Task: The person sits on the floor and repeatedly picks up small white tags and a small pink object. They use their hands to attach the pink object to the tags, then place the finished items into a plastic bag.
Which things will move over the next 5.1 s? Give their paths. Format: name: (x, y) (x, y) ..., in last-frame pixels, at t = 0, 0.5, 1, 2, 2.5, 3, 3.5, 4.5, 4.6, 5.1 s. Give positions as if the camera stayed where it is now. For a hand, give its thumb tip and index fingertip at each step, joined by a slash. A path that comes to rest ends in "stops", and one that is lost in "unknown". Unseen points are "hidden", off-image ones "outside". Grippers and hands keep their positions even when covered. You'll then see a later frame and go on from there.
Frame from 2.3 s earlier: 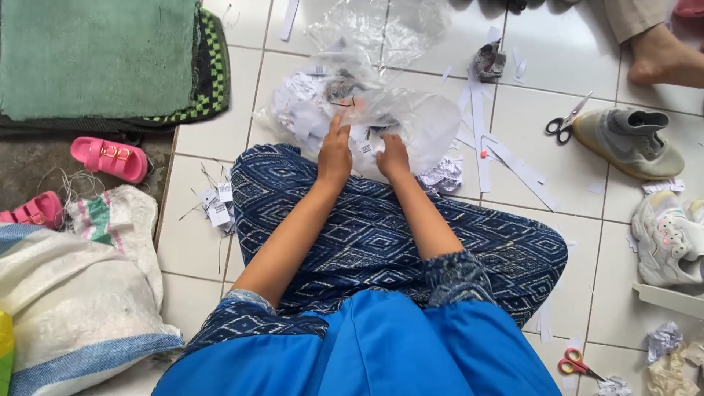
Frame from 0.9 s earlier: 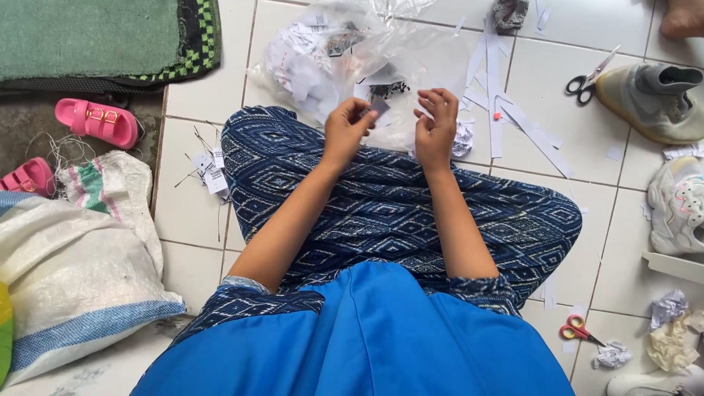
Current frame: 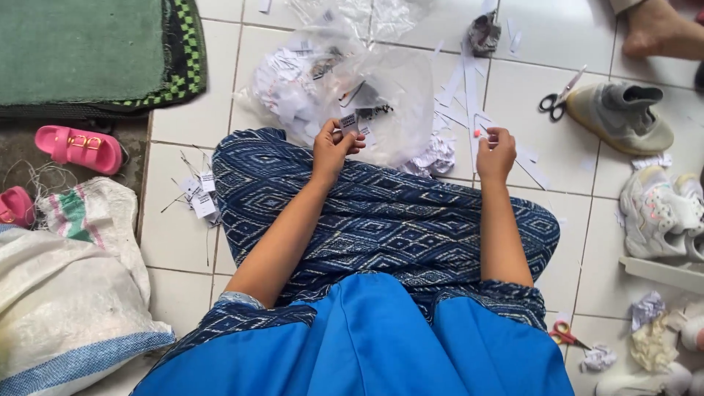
small white printed tag: (349, 123) (409, 134) (431, 130) (402, 154) (400, 161) (399, 166) stops
pink-headed pin: (476, 133) hidden hidden (473, 150) (419, 160) stops
left hand: (355, 133)/(350, 128) (408, 139)/(413, 138) (430, 136)/(432, 124) (401, 155)/(400, 154) (395, 159)/(394, 155) (397, 159)/(398, 155) (397, 162)/(398, 158) (399, 165)/(401, 165) stops
right hand: (484, 140)/(489, 131) (473, 140)/(477, 129) (471, 141)/(473, 137) (466, 149)/(465, 145) (409, 164)/(414, 159) (408, 163)/(408, 161) (404, 168)/(403, 164) stops

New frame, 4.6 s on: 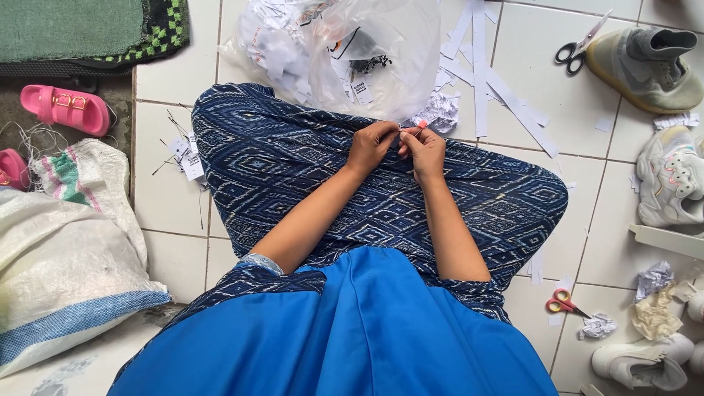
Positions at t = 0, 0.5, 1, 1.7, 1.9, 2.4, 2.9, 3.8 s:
left hand: (397, 130)/(400, 129) (395, 127)/(398, 126) (387, 120)/(389, 120) (393, 124)/(395, 122) stops

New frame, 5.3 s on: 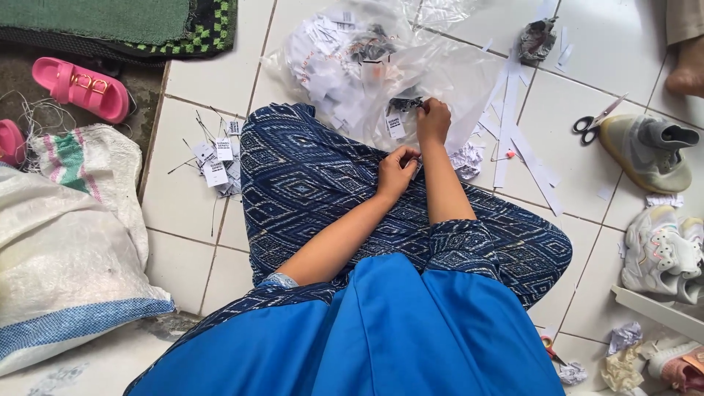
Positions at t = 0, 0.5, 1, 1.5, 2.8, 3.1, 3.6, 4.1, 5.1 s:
small white printed tag: (409, 163) (419, 169) (420, 167) (437, 180) (431, 176) (437, 177) (437, 180) (441, 182) (435, 184)
thin black tag string: (418, 103) (438, 120) (476, 141) (448, 202) (464, 165) (444, 177) (441, 174) stops
left hand: (416, 161)/(420, 154) (419, 162)/(422, 153) (418, 162)/(420, 148) (442, 174)/(441, 168) (435, 169)/(434, 166) (440, 171)/(441, 164) (440, 175)/(443, 171) stops
right hand: (421, 109)/(424, 107) (441, 126)/(440, 126) (486, 146)/(482, 143) (452, 205)/(449, 202) (471, 161)/(466, 160) (447, 180)/(443, 180) (442, 177)/(438, 178) stops

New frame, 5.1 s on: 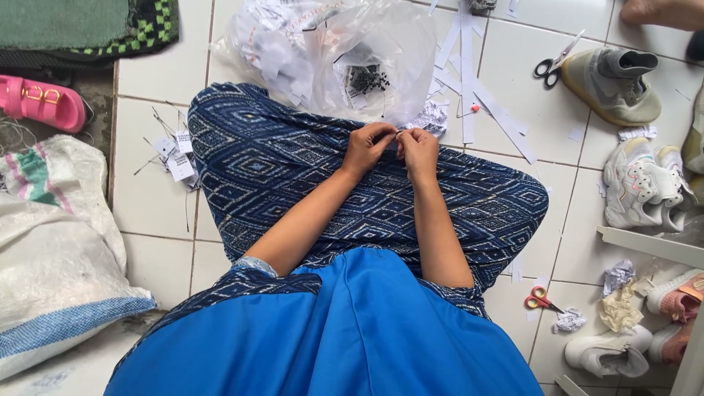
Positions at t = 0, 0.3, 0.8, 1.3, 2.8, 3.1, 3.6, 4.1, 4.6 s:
right hand: (400, 136)/(397, 139) (400, 135)/(398, 140) (397, 133)/(396, 135) (397, 131)/(395, 131) (402, 130)/(402, 123) (402, 130)/(404, 124) (399, 132)/(398, 130) (399, 131)/(396, 129) (403, 131)/(405, 121)

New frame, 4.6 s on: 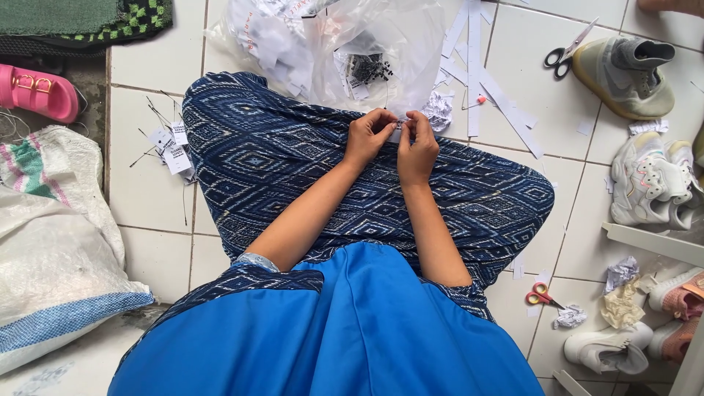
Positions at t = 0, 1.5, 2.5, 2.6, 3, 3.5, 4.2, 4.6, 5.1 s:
small white printed tag: (397, 131) (398, 133) (393, 148) (393, 149) (393, 148) (400, 148) (404, 147) (402, 154) (341, 132)
thin black tag string: (401, 121) (401, 119) (401, 136) (401, 136) (400, 137) (400, 127) (411, 133) (413, 143) (350, 116)
left hand: (396, 125)/(399, 119) (390, 120)/(395, 115) (402, 130)/(402, 133) (402, 131)/(402, 136) (404, 126)/(403, 131) (388, 112)/(391, 116) (403, 147)/(418, 115) (414, 149)/(417, 145) (338, 127)/(356, 117)
right hand: (406, 125)/(408, 115) (405, 127)/(408, 118) (401, 141)/(403, 137) (401, 141)/(402, 139) (403, 141)/(405, 137) (409, 141)/(409, 138) (409, 139)/(411, 135) (409, 143)/(410, 139) (401, 146)/(398, 135)

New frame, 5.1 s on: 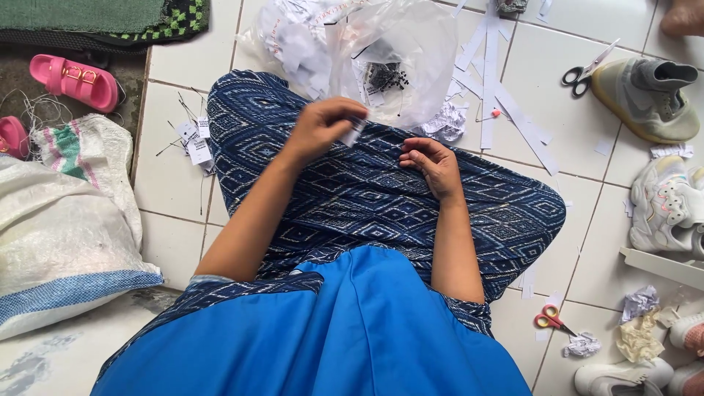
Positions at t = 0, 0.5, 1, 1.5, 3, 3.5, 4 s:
small white printed tag: (352, 132) (198, 122) stops
pink-headed pin: (495, 113) (495, 113) (495, 113) (495, 113) (491, 114) (492, 111) (469, 108)
small white printed tag: (376, 98) (376, 98) (376, 99) (396, 106) (392, 114) (392, 115) (400, 120)
left hand: (349, 127)/(367, 118) (188, 145)/(175, 116) (201, 119)/(197, 88) (385, 118)/(374, 80) (393, 117)/(392, 109) (393, 117)/(392, 110) (399, 119)/(399, 110)
right hand: (410, 151)/(408, 141) (385, 102)/(385, 97) (371, 107)/(386, 102) (399, 113)/(404, 98) (481, 122)/(488, 123) (487, 124)/(491, 123) (452, 119)/(454, 115)

